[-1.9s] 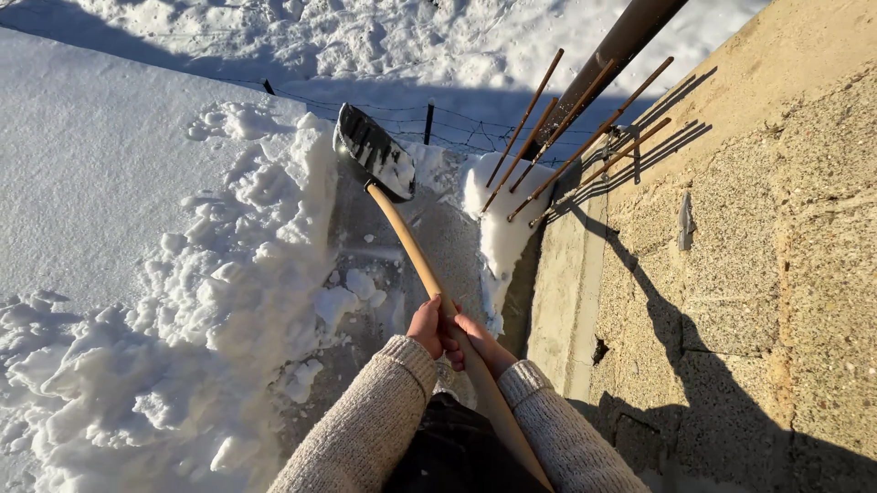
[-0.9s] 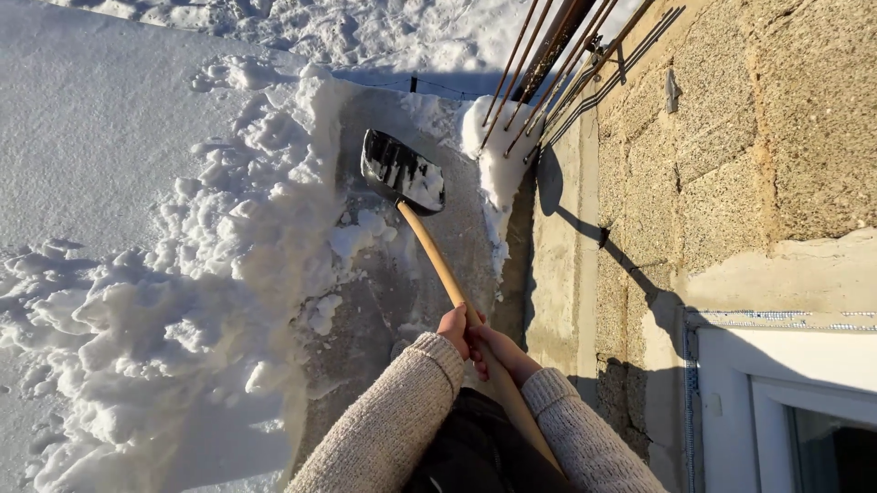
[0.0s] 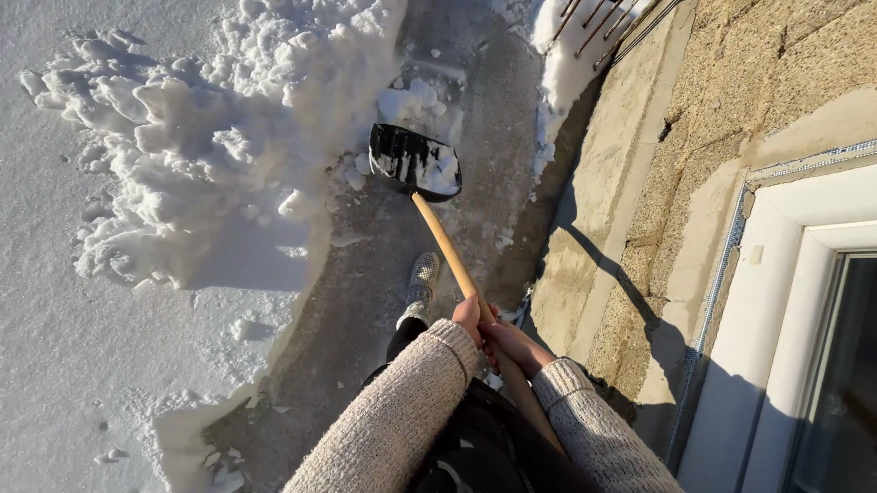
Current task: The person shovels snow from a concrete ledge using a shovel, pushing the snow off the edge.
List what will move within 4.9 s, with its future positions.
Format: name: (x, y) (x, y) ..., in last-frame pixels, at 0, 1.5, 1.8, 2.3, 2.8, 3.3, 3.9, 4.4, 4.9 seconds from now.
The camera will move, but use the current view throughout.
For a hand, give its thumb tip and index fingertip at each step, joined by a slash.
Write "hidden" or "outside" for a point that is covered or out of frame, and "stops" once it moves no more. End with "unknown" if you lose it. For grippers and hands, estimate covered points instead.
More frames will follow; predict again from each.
black snow shovel with wooden handle: (441, 240) (326, 375) (326, 364) (321, 357) (337, 330) (336, 328) (327, 309) (317, 279) (340, 261)
clump of loose snow: (411, 103) (411, 103) (411, 103) (411, 103) (411, 103) (411, 103) (316, 177) (320, 160) (344, 137)
left hand: (473, 296)/(488, 307) (358, 437)/(360, 431) (336, 439)/(346, 429) (332, 431)/(341, 414) (336, 410)/(345, 390) (319, 405)/(333, 387) (301, 400)/(316, 378) (269, 394)/(279, 373) (321, 357)/(334, 366)
right hand: (477, 326)/(478, 337) outside/(341, 474) (331, 450)/(346, 447) (318, 471)/(347, 435) (337, 410)/(365, 385) (339, 395)/(359, 375) (324, 365)/(344, 349) (317, 307)/(328, 300) (328, 312)/(357, 301)

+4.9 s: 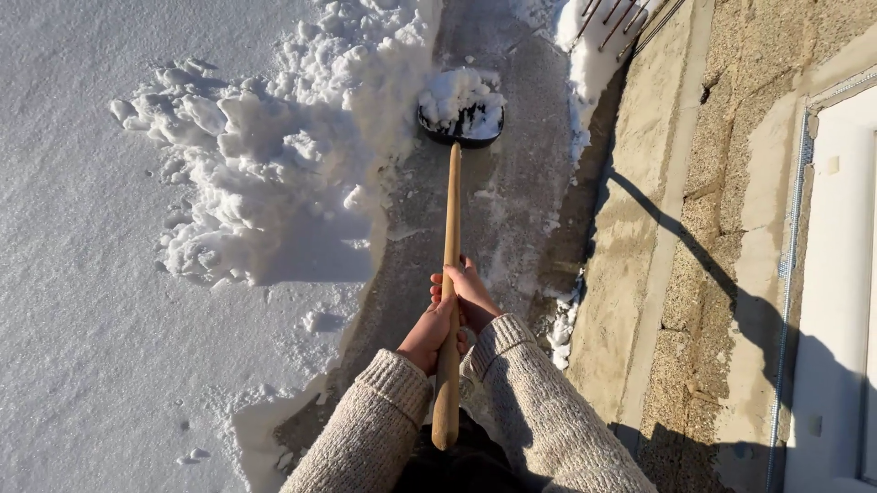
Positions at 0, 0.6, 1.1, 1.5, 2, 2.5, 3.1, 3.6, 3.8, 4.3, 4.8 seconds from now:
black snow shovel with wooden handle: (452, 212) (491, 169) (490, 94) (481, 28) outside outside outside outside outside outside outside
clump of loose snow: (459, 95) (482, 59) outside outside outside outside outside hidden hidden hidden hidden
left hand: (450, 296)/(457, 308) (493, 240)/(499, 252) (499, 164)/(503, 178) (488, 106)/(490, 119) (487, 61)/(489, 73) outside/(509, 4) outside outside outside outside outside
right hand: (442, 263)/(460, 258) (493, 230)/(495, 226) (496, 156)/(497, 161) (482, 83)/(485, 94) (481, 21)/(485, 36) outside outside outside outside outside outside

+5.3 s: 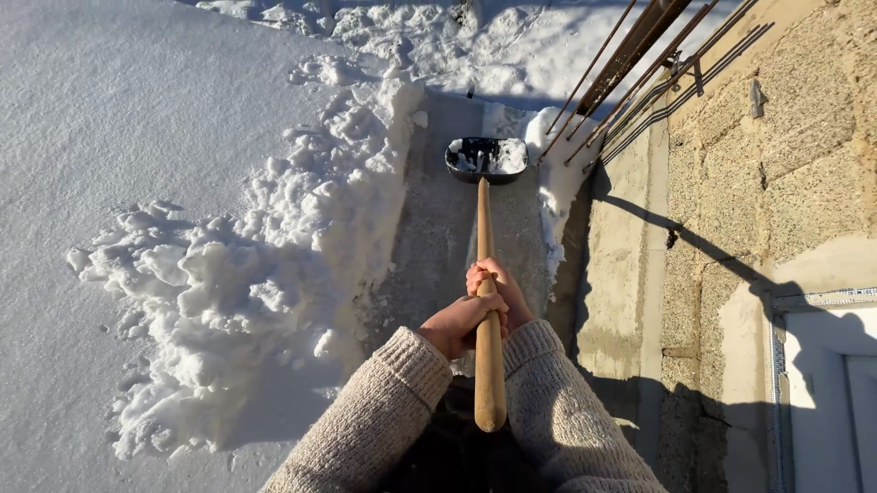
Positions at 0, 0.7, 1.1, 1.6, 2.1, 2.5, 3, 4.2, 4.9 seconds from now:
black snow shovel with wooden handle: (484, 226) (498, 339) (533, 477) outside outside outside outside (544, 402) (533, 245)
left hand: (507, 305)/(505, 322) (542, 430)/(541, 441) outside outside outside outside outside outside (557, 342)/(552, 342)
right hand: (473, 259)/(476, 267) (493, 365)/(496, 374) outside outside outside outside outside (546, 458)/(547, 427) (531, 290)/(530, 279)

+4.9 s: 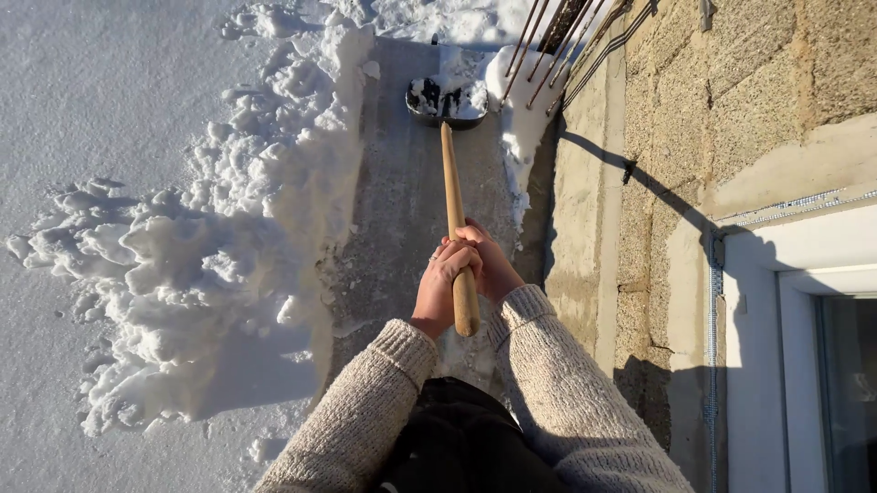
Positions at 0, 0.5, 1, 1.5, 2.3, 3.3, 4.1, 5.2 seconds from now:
black snow shovel with wooden handle: (452, 178) (459, 105) (491, 31) outside outside outside (436, 163) (434, 367)
left hand: (479, 276)/(472, 276) (490, 207)/(484, 204) (560, 116)/(554, 113) (544, 25)/(546, 15) outside/(553, 10) outside (591, 311)/(590, 323) outside
right hand: (455, 226)/(460, 217) (463, 157)/(460, 158) (489, 83)/(485, 93) (474, 25)/(480, 30) (467, 13)/(470, 9) outside (464, 180)/(452, 194) (465, 395)/(465, 404)

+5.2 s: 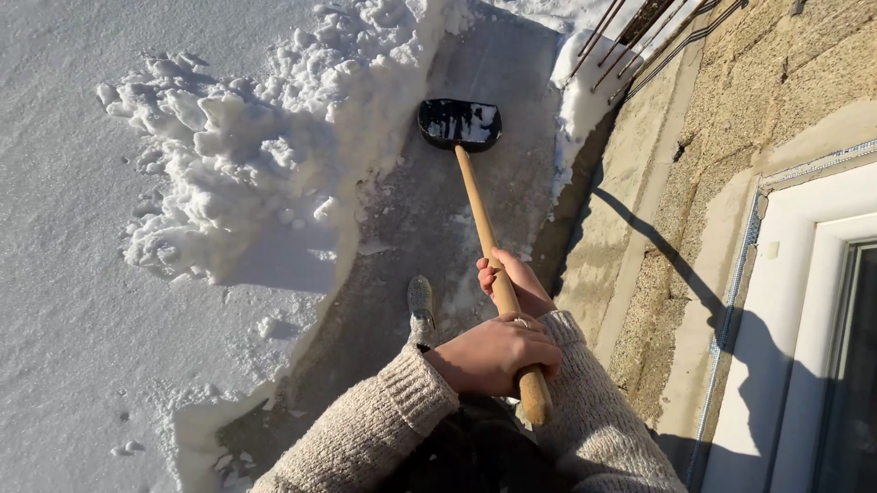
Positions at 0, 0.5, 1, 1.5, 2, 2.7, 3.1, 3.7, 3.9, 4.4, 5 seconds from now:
black snow shovel with wooden handle: (476, 203) (435, 273) (365, 367) (386, 365) (387, 354) (403, 364) (400, 391) outside outside outside outside
left hand: (534, 387)/(546, 376) (464, 424)/(479, 412) (341, 477)/(362, 473) outside (390, 487)/(384, 473) (362, 472)/(375, 471) (385, 486)/(400, 484) outside outside outside outside
right hand: (492, 249)/(488, 263) (440, 310)/(441, 327) (361, 437)/(370, 448) (383, 474)/(391, 465) (374, 460)/(386, 467) (398, 444)/(407, 440) outside outside outside outside outside

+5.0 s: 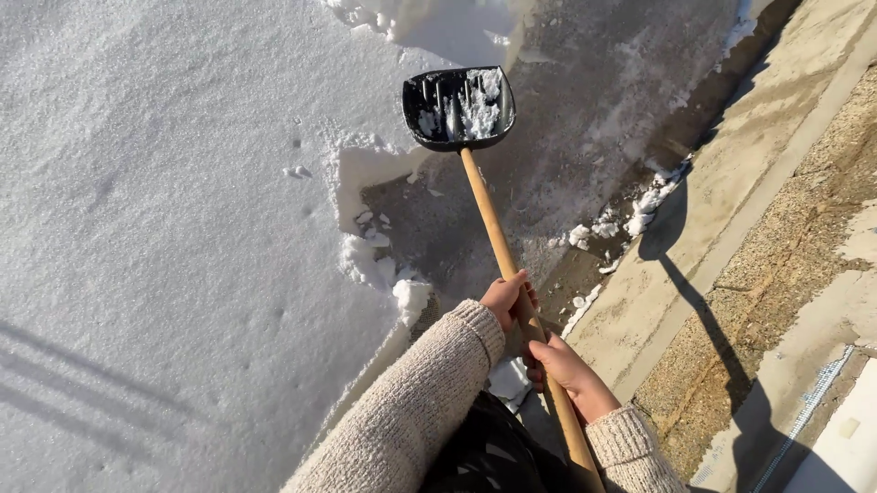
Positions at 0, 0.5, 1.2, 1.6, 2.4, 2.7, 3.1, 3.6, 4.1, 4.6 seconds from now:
black snow shovel with wooden handle: (488, 212) (506, 281) (472, 328) (456, 319) (430, 229) (427, 228) (433, 225) (450, 194) (491, 146) (578, 32)
slab of snow: hidden (402, 134) (402, 134) (402, 134) (402, 134) (389, 131) (396, 110) (418, 56) (459, 16) outside
left hand: (529, 274)/(523, 283) (543, 336)/(543, 353) (515, 369)/(518, 385) (500, 358)/(506, 375) (469, 274)/(472, 291) (464, 270)/(465, 287) (469, 276)/(469, 291) (486, 259)/(486, 274) (518, 213)/(519, 226) (599, 114)/(603, 124)
right hand: (528, 344)/(527, 344) (545, 429)/(543, 415) (511, 437)/(509, 425) (496, 424)/(497, 414) (461, 315)/(467, 314) (454, 317)/(463, 314) (458, 331)/(465, 324) (473, 315)/(477, 306) (514, 255)/(515, 252) (618, 135)/(607, 141)

